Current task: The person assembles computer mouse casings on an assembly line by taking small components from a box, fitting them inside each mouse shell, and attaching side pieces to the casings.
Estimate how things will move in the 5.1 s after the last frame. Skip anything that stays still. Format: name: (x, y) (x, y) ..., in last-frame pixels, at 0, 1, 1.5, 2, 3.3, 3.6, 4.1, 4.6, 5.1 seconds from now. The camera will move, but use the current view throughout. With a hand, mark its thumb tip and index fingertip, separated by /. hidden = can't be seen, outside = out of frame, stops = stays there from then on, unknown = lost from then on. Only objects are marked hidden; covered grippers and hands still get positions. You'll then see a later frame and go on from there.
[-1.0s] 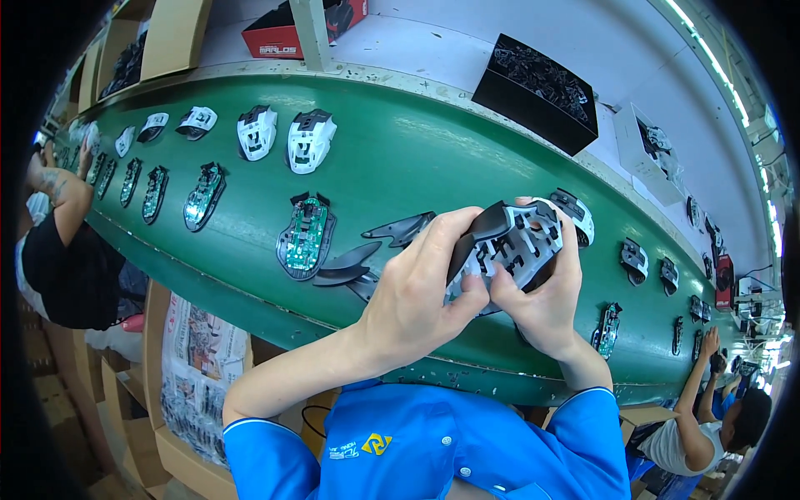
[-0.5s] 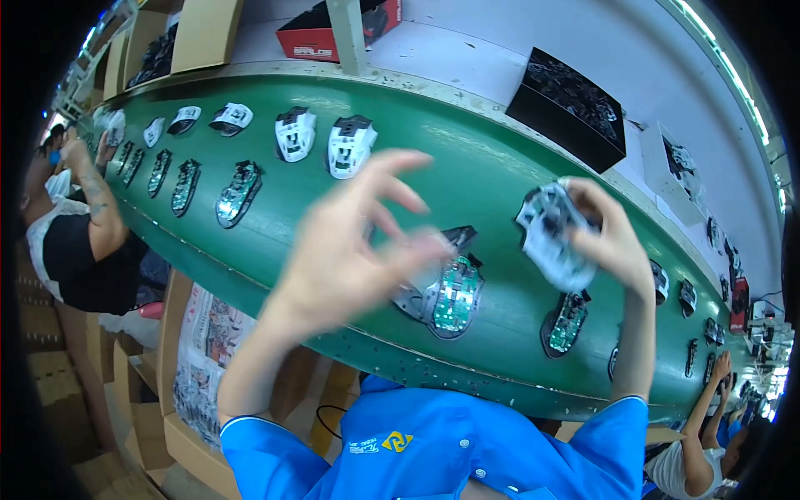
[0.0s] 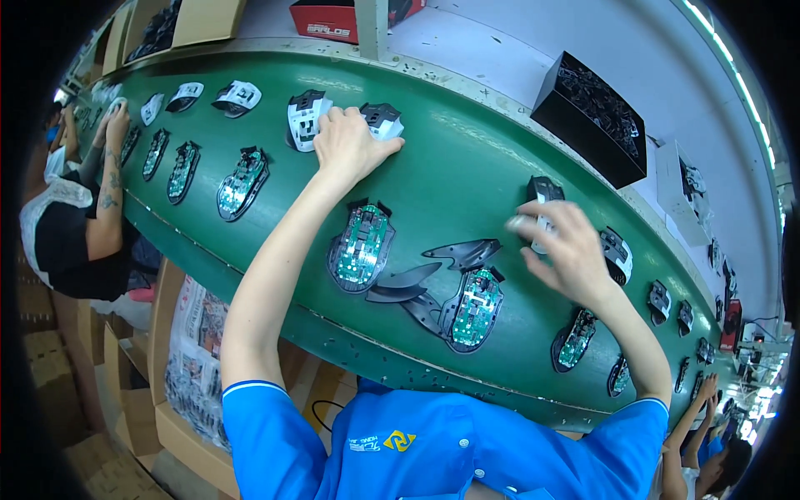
white and black mouse shell: (379, 124) (496, 289) (497, 306) (503, 323) (525, 348) (523, 335) (537, 311) (436, 225) (430, 202)
black curved side piece: (462, 251) (524, 330) (523, 348) (528, 360) (533, 379) (526, 364) (542, 344) (396, 231) (393, 210)
left hand: (398, 147)/(349, 122) (484, 367)/(476, 217) (483, 377)/(473, 232) (478, 382)/(473, 266) (483, 389)/(505, 295) (488, 380)/(501, 287) (517, 352)/(512, 272) (369, 209)/(429, 221) (376, 178)/(430, 204)
right hand: (533, 254)/(521, 222) (548, 316)/(541, 287) (546, 341)/(545, 310) (543, 346)/(560, 309) (554, 392)/(519, 257) (556, 370)/(516, 247) (542, 365)/(531, 244) (628, 136)/(628, 132) (611, 123)/(614, 125)

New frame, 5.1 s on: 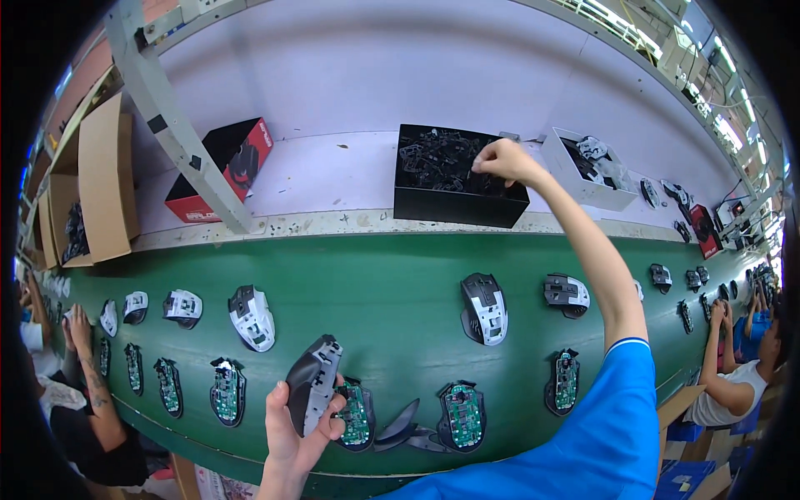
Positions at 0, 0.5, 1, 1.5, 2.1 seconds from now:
white and black mouse shell: (315, 382) (316, 383) (316, 389) (385, 455) (417, 464)
small black plastic component: hidden hidden hidden (387, 457) (416, 462)
left hand: (273, 379)/(329, 369) (269, 375)/(331, 368) (268, 372)/(338, 366) (358, 438)/(413, 435) (408, 471)/(418, 423)
right hand: (476, 170)/(481, 167) (463, 158)/(451, 147) (458, 146)/(449, 137) (421, 453)/(402, 447) (467, 472)/(434, 468)

